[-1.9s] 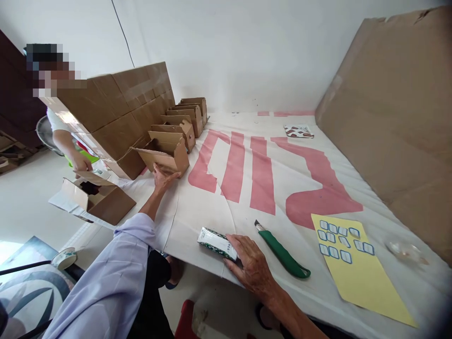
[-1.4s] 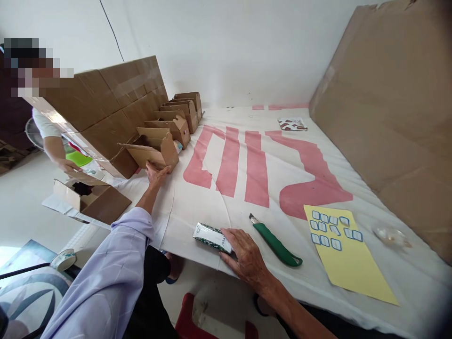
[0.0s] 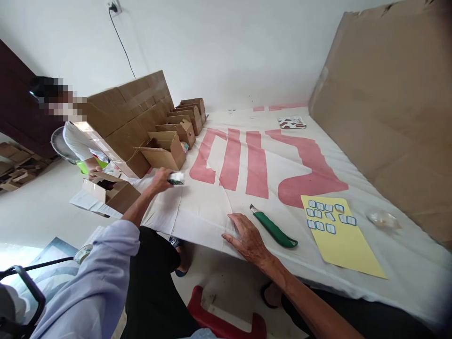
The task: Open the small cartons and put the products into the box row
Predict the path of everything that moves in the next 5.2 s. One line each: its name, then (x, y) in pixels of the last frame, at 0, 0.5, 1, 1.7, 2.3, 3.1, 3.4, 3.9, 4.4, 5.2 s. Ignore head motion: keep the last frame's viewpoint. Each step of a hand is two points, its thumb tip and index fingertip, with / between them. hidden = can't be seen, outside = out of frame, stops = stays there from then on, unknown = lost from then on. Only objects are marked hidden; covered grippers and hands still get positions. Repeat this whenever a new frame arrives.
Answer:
green and white packet: (175, 178) (166, 172) (167, 171) (170, 165) (167, 166) stops
green utility knife: (273, 229) (273, 229) (273, 229) (273, 229) (273, 229) (262, 223) (268, 224) stops
brown carton with red packet inside: (117, 193) (117, 193) (117, 193) (117, 193) (117, 193) (115, 196) (115, 197) (150, 205) (191, 214) (199, 213)
left hand: (174, 186)/(176, 177) (167, 178)/(158, 169) (171, 175)/(160, 170) (175, 169)/(164, 166) (176, 186)/(174, 180) (123, 200)/(120, 186) (122, 202)/(119, 195) (158, 208)/(157, 199) (229, 215)/(222, 204) (178, 195)/(178, 191)
right hand: (225, 232)/(225, 217) (226, 231)/(224, 219) (227, 231)/(224, 221) (226, 232)/(224, 221) (226, 231)/(223, 223) (257, 226)/(258, 218) (271, 232)/(272, 225) (272, 232)/(271, 225) (273, 232)/(273, 226) (274, 231)/(275, 223)

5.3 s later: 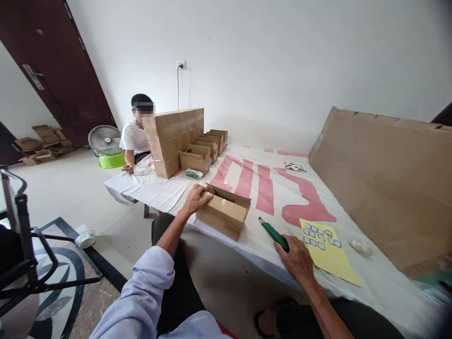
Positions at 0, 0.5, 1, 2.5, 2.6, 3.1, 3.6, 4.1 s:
brown carton with red packet inside: (224, 213) (231, 217) (231, 217) (230, 219) (229, 220) (229, 227) (230, 218) (232, 213)
left hand: (210, 195)/(209, 193) (216, 207)/(212, 200) (215, 208)/(214, 201) (209, 228)/(212, 203) (209, 229)/(212, 204) (211, 237)/(213, 207) (213, 229)/(217, 197) (216, 211)/(214, 200)
right hand: (277, 242)/(279, 237) (277, 241)/(279, 237) (277, 241)/(279, 237) (270, 239)/(268, 225) (265, 243)/(259, 230) (251, 244)/(239, 234) (255, 224)/(250, 217) (258, 218)/(254, 215)

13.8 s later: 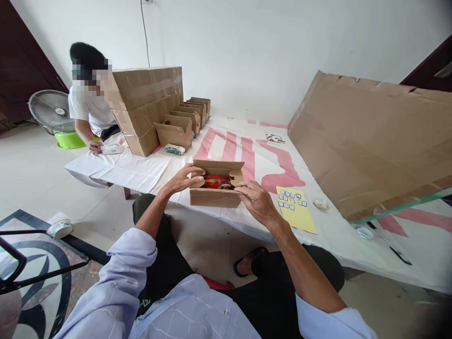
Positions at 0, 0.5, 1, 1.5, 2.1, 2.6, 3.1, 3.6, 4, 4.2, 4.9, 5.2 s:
brown carton with red packet inside: (216, 185) (220, 188) (219, 191) (218, 190) (234, 188) (233, 189) (229, 187) (228, 188) (230, 188) (228, 187) (237, 190) (233, 189)
small blue-edged white sticker: hidden hidden hidden hidden (214, 184) (209, 189) (216, 188) (228, 190) (229, 190) (228, 190) (232, 191) (225, 190)
left hand: (203, 178)/(204, 173) (202, 196)/(206, 169) (199, 191)/(200, 168) (188, 180)/(187, 161) (214, 210)/(205, 168) (214, 213)/(208, 184) (218, 214)/(212, 183) (228, 216)/(222, 185) (229, 215)/(222, 186) (229, 216)/(223, 186) (233, 217)/(228, 189) (227, 211)/(220, 187)
right hand: (239, 191)/(231, 192) (232, 211)/(229, 206) (240, 196)/(242, 182) (249, 192)/(252, 183) (266, 199)/(263, 192) (262, 191)/(260, 190) (246, 178)/(244, 176) (228, 189)/(224, 184) (228, 190)/(225, 185) (228, 189)/(227, 185) (241, 189)/(238, 186) (242, 198)/(239, 185)

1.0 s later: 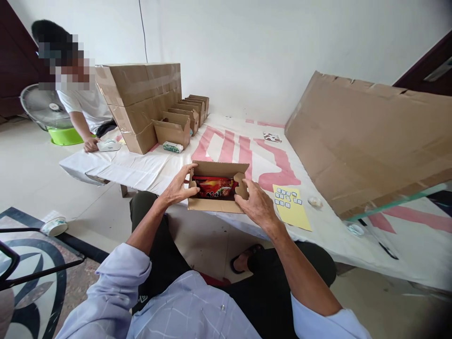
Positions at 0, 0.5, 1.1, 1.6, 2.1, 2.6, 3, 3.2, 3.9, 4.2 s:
brown carton with red packet inside: (217, 188) (216, 188) (232, 185) (231, 186) (227, 184) (226, 185) (228, 185) (226, 184) (235, 187) (230, 187)
small blue-edged white sticker: hidden hidden (212, 181) (207, 186) (214, 185) (226, 187) (227, 188) (226, 187) (230, 188) (223, 187)
left hand: (197, 188)/(198, 166) (186, 177)/(185, 158) (212, 207)/(203, 165) (212, 210)/(206, 181) (216, 211)/(210, 180) (226, 213)/(221, 183) (227, 212)/(221, 183) (227, 212)/(221, 183) (231, 214)/(226, 187) (224, 208)/(218, 184)
right hand: (237, 193)/(240, 180) (246, 190)/(249, 181) (263, 197)/(260, 190) (259, 189)/(258, 188) (244, 175)/(242, 173) (226, 186)/(222, 181) (226, 187)/(223, 182) (226, 186)/(225, 182) (239, 186)/(235, 183) (240, 195)/(237, 182)

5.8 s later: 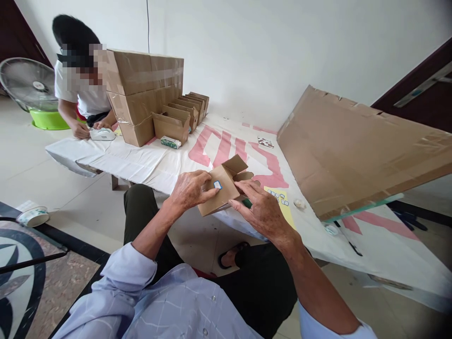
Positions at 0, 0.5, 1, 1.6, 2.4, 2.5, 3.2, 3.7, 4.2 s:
brown carton with red packet inside: (227, 186) (230, 183) (240, 184) (245, 186) (246, 188) (246, 188) (244, 187) (209, 186) (199, 186)
small blue-edged white sticker: (218, 186) (221, 183) (240, 186) (248, 189) (247, 188) (247, 188) (258, 182) (298, 198) (290, 209)
left hand: (215, 187)/(210, 185) (221, 201)/(218, 179) (236, 211)/(234, 182) (245, 213)/(243, 187) (245, 215)/(242, 186) (245, 215)/(243, 186) (233, 211)/(233, 180) (187, 198)/(183, 166) (182, 201)/(179, 168)
right hand: (232, 197)/(230, 183) (234, 196)/(234, 182) (241, 187)/(243, 188) (249, 187)/(252, 193) (251, 187)/(250, 193) (251, 186)/(249, 193) (263, 181)/(259, 186) (300, 198)/(296, 201) (287, 211)/(285, 213)

